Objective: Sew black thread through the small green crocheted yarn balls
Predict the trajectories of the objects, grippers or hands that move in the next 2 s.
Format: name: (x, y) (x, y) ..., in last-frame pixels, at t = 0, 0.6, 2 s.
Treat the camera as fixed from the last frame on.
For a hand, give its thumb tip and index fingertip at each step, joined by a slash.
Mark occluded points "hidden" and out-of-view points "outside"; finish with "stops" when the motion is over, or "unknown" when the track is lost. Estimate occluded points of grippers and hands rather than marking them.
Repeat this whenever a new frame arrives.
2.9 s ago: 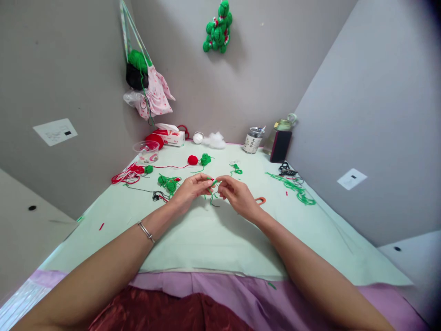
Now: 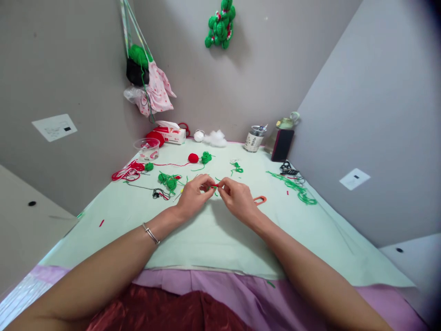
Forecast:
small green and red crocheted piece: (215, 186) (209, 181) (206, 178)
left hand: (214, 188)/(215, 188) (206, 182)/(213, 181) (205, 179)/(209, 178)

